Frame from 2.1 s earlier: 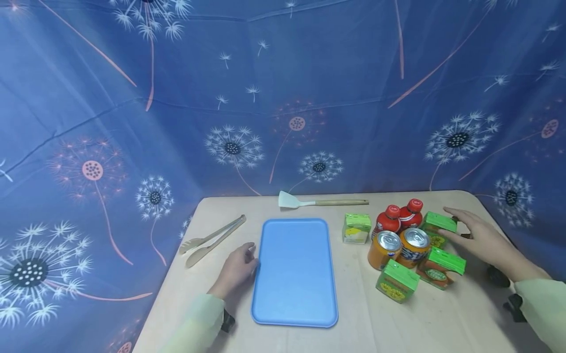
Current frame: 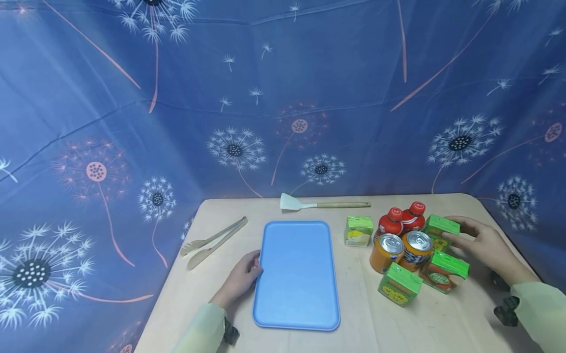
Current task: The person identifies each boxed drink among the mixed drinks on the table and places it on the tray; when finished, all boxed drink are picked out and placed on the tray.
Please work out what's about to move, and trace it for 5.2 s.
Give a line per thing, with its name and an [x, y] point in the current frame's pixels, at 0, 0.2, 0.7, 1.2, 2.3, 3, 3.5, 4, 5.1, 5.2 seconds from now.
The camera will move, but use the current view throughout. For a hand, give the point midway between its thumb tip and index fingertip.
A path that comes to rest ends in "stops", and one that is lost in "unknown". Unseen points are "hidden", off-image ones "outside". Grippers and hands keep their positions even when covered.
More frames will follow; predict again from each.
green drink carton with yellow flowers: [440, 232] [440, 232] [445, 230] [451, 228] [456, 220] [449, 220] [438, 222] [424, 224] [394, 225] [391, 225]
right hand: [453, 227] [454, 226] [460, 225] [468, 221] [476, 210] [468, 210] [453, 212] [438, 214] [407, 214] [404, 213]

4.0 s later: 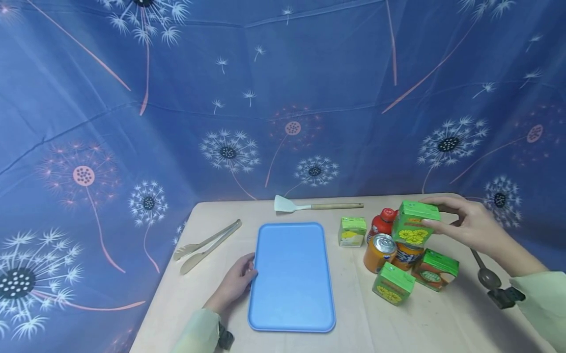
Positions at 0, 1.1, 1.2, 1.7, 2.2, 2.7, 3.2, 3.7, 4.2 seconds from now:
green drink carton with yellow flowers: [416, 224] [387, 225] [384, 225] [370, 222] [356, 222] [339, 221] [325, 223] [308, 224] [298, 226]
right hand: [429, 213] [399, 214] [397, 213] [381, 212] [366, 211] [347, 212] [331, 215] [314, 215] [303, 218]

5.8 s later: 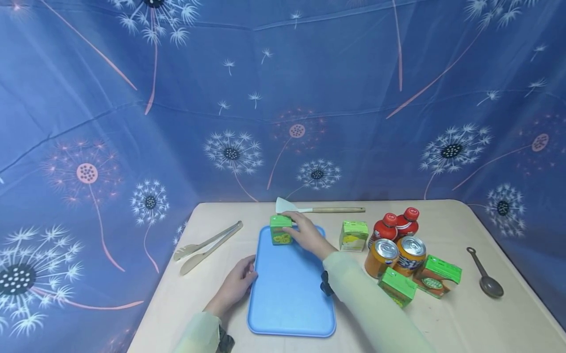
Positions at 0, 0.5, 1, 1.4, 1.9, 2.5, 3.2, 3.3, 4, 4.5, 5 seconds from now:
right hand: [286, 221] [286, 222] [290, 225] [299, 226] [317, 227] [343, 236] [382, 239] [387, 239] [432, 246] [448, 260] [452, 270]

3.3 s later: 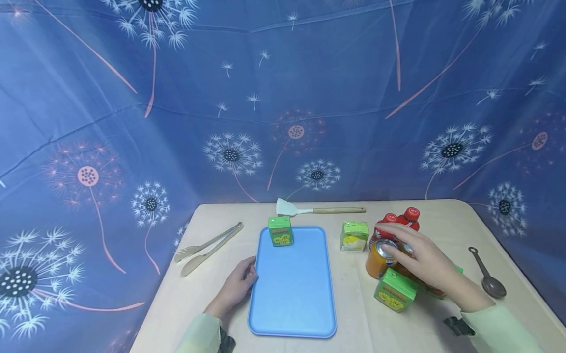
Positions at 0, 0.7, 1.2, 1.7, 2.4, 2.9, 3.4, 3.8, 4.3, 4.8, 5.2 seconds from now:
green and brown drink carton: [445, 279] [445, 279] [445, 279] [439, 277] [438, 276] [438, 276] [443, 274] [449, 269] [452, 261] [453, 255] [450, 251]
right hand: [387, 240] [432, 246] [449, 260] [454, 270] [456, 273] [457, 273] [462, 271] [470, 261] [473, 253] [476, 245] [473, 241]

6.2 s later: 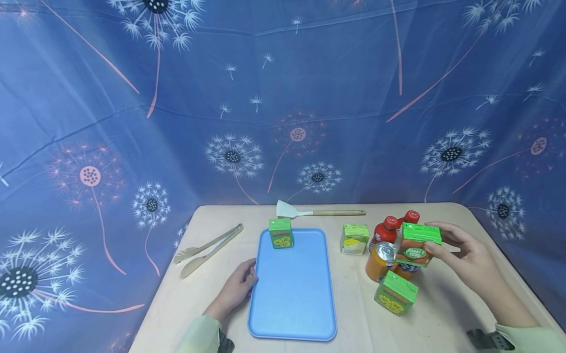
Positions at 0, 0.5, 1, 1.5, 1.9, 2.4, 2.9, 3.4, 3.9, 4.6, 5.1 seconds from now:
green and brown drink carton: [417, 245] [399, 242] [378, 244] [352, 244] [333, 247] [318, 251] [298, 258] [283, 263] [278, 264] stops
right hand: [436, 235] [417, 231] [391, 235] [365, 237] [344, 240] [328, 245] [307, 251] [292, 255] [286, 255] [292, 253] [317, 252]

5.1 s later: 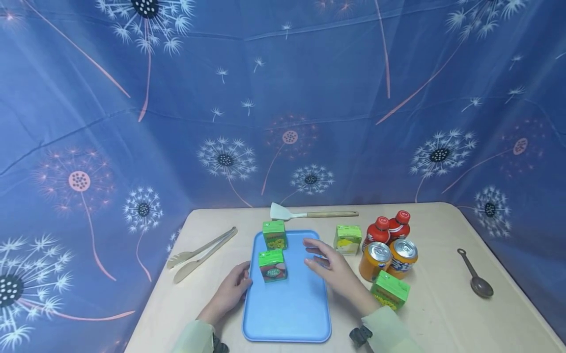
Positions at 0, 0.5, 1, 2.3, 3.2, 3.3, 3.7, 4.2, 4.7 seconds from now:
green drink carton with yellow flowers: [390, 291] [390, 291] [390, 291] [387, 290] [388, 290] [388, 290] [388, 291] [386, 288] [376, 285]
right hand: [310, 253] [343, 254] [378, 258] [401, 284] [399, 288] [400, 288] [401, 288] [398, 283] [388, 281]

